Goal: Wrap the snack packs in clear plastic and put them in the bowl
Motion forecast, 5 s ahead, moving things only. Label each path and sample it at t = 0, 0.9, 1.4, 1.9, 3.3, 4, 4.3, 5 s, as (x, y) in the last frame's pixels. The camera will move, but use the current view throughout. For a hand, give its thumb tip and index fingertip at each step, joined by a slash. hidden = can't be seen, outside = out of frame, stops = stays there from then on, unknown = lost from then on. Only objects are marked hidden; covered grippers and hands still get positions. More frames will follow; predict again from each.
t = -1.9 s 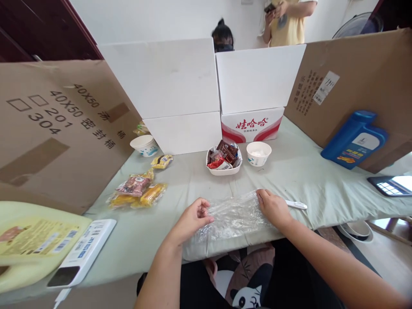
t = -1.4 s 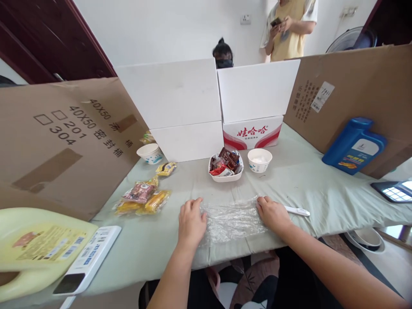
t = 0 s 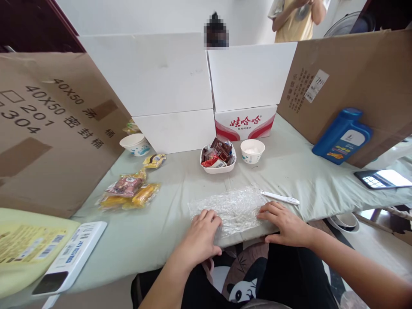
clear plastic wrap sheet: (230, 211) (231, 213) (226, 214) (227, 215) (232, 205) (229, 205) (227, 202) (236, 225)
left hand: (221, 251)/(222, 232) (195, 226)/(199, 228) (191, 210)/(191, 199) (209, 214)/(203, 205) (227, 212)/(222, 196) (225, 211)/(227, 212) (229, 212)/(227, 208) (228, 214)/(233, 206)
right hand: (264, 238)/(257, 218) (270, 213)/(268, 217) (259, 204)/(258, 203) (251, 243)/(242, 215) (224, 188)/(217, 186) (220, 189)/(220, 189) (229, 178)/(229, 178) (246, 245)/(238, 243)

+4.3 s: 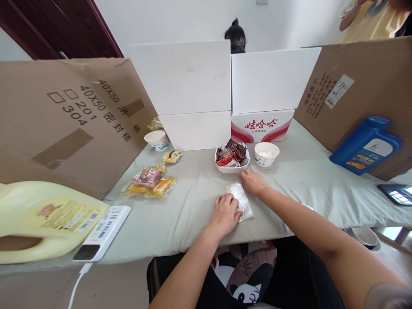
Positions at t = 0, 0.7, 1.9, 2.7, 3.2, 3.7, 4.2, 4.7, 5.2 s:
clear plastic wrap sheet: (239, 201) (247, 223) (246, 206) (254, 168) (234, 174) (213, 180) (193, 186) (246, 200) (247, 198)
yellow snack pack: (164, 186) (164, 186) (164, 186) (164, 186) (164, 186) (164, 186) (192, 189) (246, 203) (247, 200)
left hand: (240, 211)/(239, 206) (239, 212)/(245, 205) (243, 214)/(244, 212) (233, 211)/(236, 209) (235, 212)/(238, 209) (192, 197)/(197, 187) (188, 189)/(188, 183) (233, 195)/(235, 195) (240, 205)/(238, 195)
right hand: (242, 178)/(241, 178) (256, 244)/(248, 241) (248, 192)/(248, 193) (263, 173)/(255, 173) (257, 139)/(257, 138) (290, 208)/(285, 199) (296, 212)/(289, 202) (296, 209)/(289, 204) (268, 205)/(256, 202)

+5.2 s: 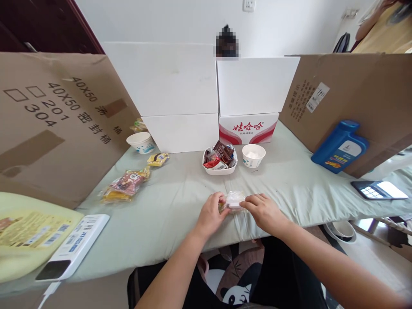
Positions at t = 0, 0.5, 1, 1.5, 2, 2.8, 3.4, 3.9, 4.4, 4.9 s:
clear plastic wrap sheet: (234, 200) (235, 203) (218, 202) (243, 203) (227, 220) (232, 232) (243, 218) (244, 219) (229, 222) (235, 220)
yellow snack pack: (234, 203) (235, 204) (227, 206) (234, 202) (233, 205) (234, 214) (215, 141) (214, 154) stops
left hand: (227, 207)/(226, 198) (224, 199)/(225, 199) (203, 199)/(209, 192) (224, 205)/(228, 207) (219, 221)/(228, 217) (227, 220)/(232, 207) (227, 226)/(232, 205) (225, 224)/(231, 205) (205, 205)/(203, 195) (198, 259)/(203, 256)
right hand: (254, 207)/(242, 204) (256, 203)/(251, 198) (239, 206)/(231, 202) (278, 201)/(275, 196) (250, 222)/(251, 224) (236, 225)/(238, 205) (224, 147)/(219, 139) (221, 160)/(217, 156) (251, 226)/(246, 203) (273, 236)/(267, 237)

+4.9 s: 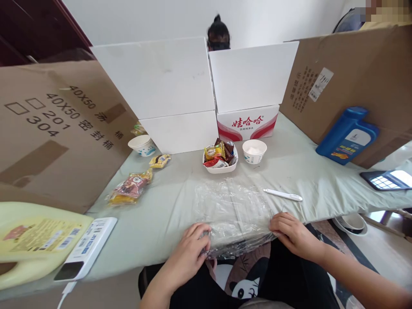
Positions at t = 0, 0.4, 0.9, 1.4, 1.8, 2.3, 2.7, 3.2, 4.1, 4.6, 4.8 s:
clear plastic wrap sheet: (237, 219) (229, 211) (227, 209) (225, 211) (225, 215) (229, 213) (236, 212) (233, 210) (234, 207) (235, 207) (243, 219)
left hand: (202, 258)/(206, 255) (200, 206)/(200, 204) (200, 200)/(198, 195) (232, 216)/(230, 198) (233, 215)/(230, 198) (194, 201)/(190, 193) (212, 240)/(211, 236) (198, 211)/(201, 212) (210, 199)/(210, 195) (212, 206)/(211, 197) (219, 205)/(222, 196)
right hand: (276, 233)/(270, 234) (261, 199)/(257, 193) (255, 194)/(251, 186) (251, 189)/(249, 183) (238, 202)/(234, 192) (255, 227)/(250, 198) (270, 233)/(265, 217) (271, 213)/(267, 212) (257, 202)/(258, 196) (256, 236)/(254, 205) (276, 243)/(266, 233)

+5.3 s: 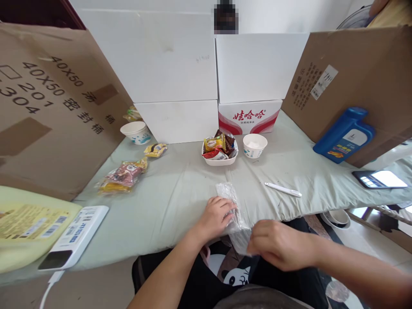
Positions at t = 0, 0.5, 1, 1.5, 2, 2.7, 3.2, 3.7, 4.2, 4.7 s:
clear plastic wrap sheet: (236, 220) (229, 203) (230, 203) (230, 202) (228, 201) (229, 202) (231, 202) (234, 198) (251, 149) hidden
left hand: (231, 213)/(237, 208) (214, 199)/(217, 189) (223, 200)/(227, 195) (223, 200)/(229, 192) (224, 201)/(229, 192) (223, 205)/(232, 188) (227, 201)/(231, 199) (229, 205)/(232, 202) (217, 199)/(220, 196) (217, 199)/(220, 197)
right hand: (259, 247)/(248, 254) (229, 189)/(222, 184) (233, 185)/(231, 182) (237, 207)/(233, 200) (234, 235)/(227, 211) (235, 203)/(230, 203) (234, 196)/(232, 195) (239, 193)/(235, 190) (255, 151)/(248, 150) unknown

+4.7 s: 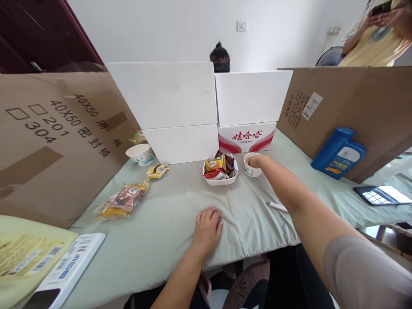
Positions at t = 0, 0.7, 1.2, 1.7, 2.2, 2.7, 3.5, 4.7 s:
white paper cup: (252, 166) (280, 167) (286, 138) (283, 133) stops
white bowl of snacks: (220, 171) (220, 171) (220, 171) (220, 171) (226, 173) (288, 164) (289, 145) (289, 145)
pink snack pack in plastic: (126, 197) (126, 197) (126, 197) (126, 197) (126, 197) (126, 197) (126, 197) (152, 190)
yellow snack pack in plastic: (113, 212) (113, 212) (113, 212) (113, 212) (113, 212) (113, 212) (113, 212) (150, 203)
left hand: (219, 222)/(221, 219) (219, 223)/(222, 219) (220, 222)/(222, 218) (219, 222)/(222, 218) (220, 222)/(222, 218) (220, 221)/(222, 218) (220, 223)/(223, 218) (165, 179)/(153, 180)

